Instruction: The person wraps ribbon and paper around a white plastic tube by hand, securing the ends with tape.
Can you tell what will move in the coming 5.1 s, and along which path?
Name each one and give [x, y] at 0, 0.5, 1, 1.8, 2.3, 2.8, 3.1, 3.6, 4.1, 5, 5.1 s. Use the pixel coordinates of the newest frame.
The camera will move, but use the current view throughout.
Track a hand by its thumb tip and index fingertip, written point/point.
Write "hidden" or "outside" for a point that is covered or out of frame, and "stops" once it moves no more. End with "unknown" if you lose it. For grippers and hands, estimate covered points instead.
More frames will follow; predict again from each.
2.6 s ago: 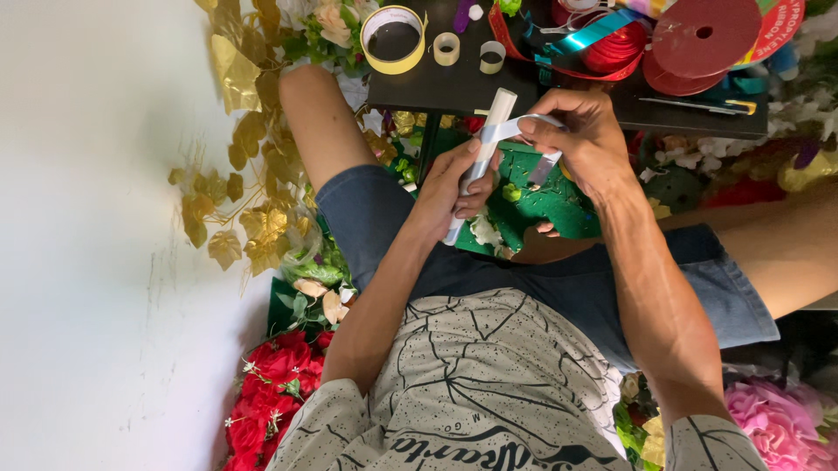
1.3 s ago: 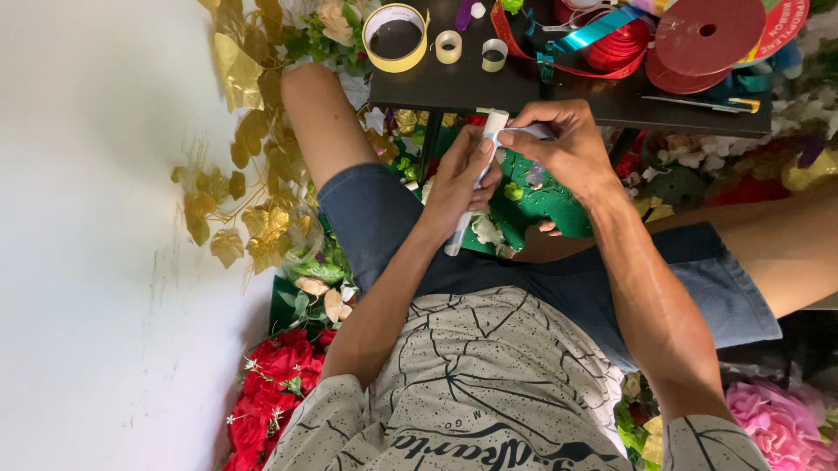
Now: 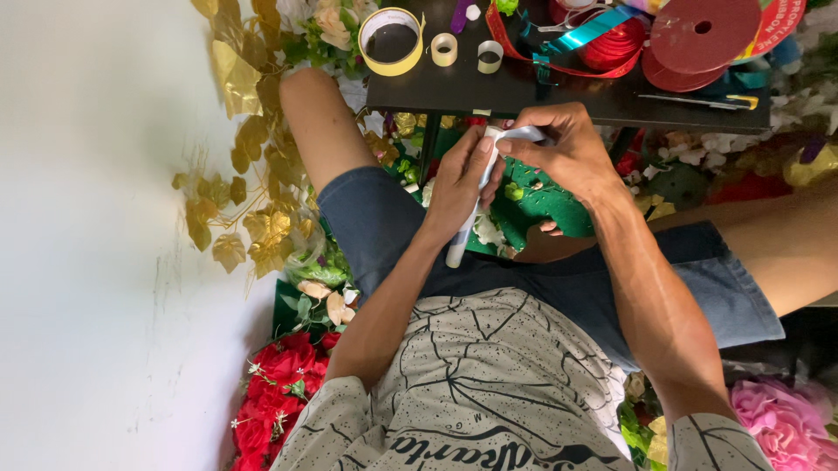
white plastic tube: [474, 196] [474, 197] [488, 199] [486, 202] [475, 200] [474, 202] [473, 205] [476, 208] [493, 219] [505, 222] [506, 222]
pale silver-blue ribbon: [520, 133] [526, 129] [547, 129] [522, 124] [507, 117] [510, 110] [532, 132] [552, 146] [558, 190] [541, 148] [542, 145]
black and yellow utility knife: [704, 101] [704, 101] [704, 101] [693, 102] [574, 180] [539, 178] [538, 180] [537, 182] [554, 180] [593, 176] [595, 177]
left hand: [488, 141]/[507, 145] [496, 140]/[509, 153] [516, 146]/[527, 161] [510, 136]/[519, 161] [492, 132]/[511, 155] [499, 136]/[518, 157] [497, 139]/[517, 157] [503, 137]/[522, 156] [520, 140]/[528, 170] [536, 147]/[549, 161] [544, 148]/[556, 163]
right hand: [500, 148]/[508, 149] [513, 144]/[524, 149] [545, 138]/[549, 137] [714, 107]/[715, 89] [585, 188]/[561, 197] [550, 180]/[528, 135] [545, 182]/[530, 128] [544, 185]/[531, 152] [580, 180]/[544, 159] [586, 182]/[564, 168] [587, 187]/[560, 172]

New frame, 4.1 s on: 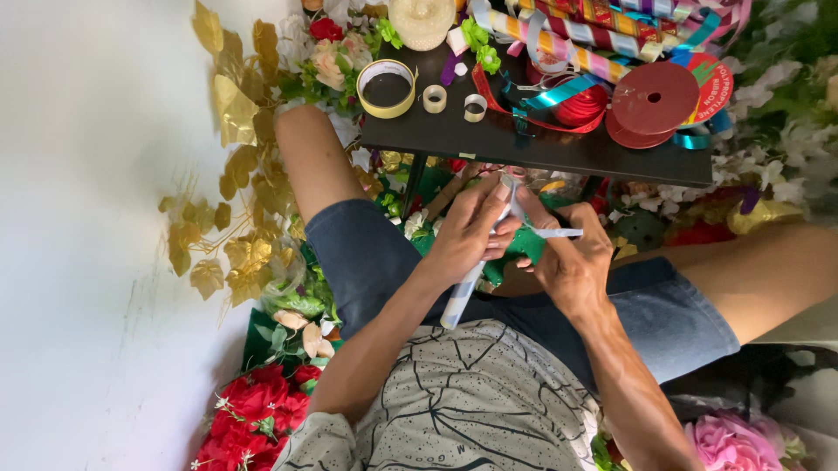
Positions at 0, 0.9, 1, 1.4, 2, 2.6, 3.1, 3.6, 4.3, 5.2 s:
white plastic tube: [479, 253] [489, 256] [490, 255] [484, 262] [463, 249] [436, 248] [432, 249] [434, 256] stops
pale silver-blue ribbon: [537, 228] [521, 191] [522, 188] [524, 193] [509, 184] [450, 185] [443, 184] [451, 189] [455, 197] [459, 199]
black and yellow utility knife: [535, 219] [569, 216] [570, 218] [599, 202] [635, 182] [616, 171] [598, 160] stops
small piece of tape: [466, 156] [466, 156] [466, 156] [466, 156] [466, 156] [466, 156] [461, 153] [455, 179] [459, 185] [465, 191]
left hand: [505, 183]/[511, 209] [517, 189]/[529, 202] [524, 191]/[535, 204] [523, 188]/[527, 207] [495, 190]/[509, 187] [450, 182]/[462, 199] [442, 179]/[457, 191] [454, 184]/[468, 198] [458, 192]/[471, 205] [459, 184]/[470, 210]
right hand: [556, 220]/[524, 200] [562, 222]/[542, 208] [562, 227]/[538, 212] [569, 220]/[550, 187] [639, 192]/[641, 176] [611, 159]/[590, 140] [472, 156]/[470, 156] [471, 183]/[463, 183] [475, 193]/[462, 195] [509, 191]/[498, 184]

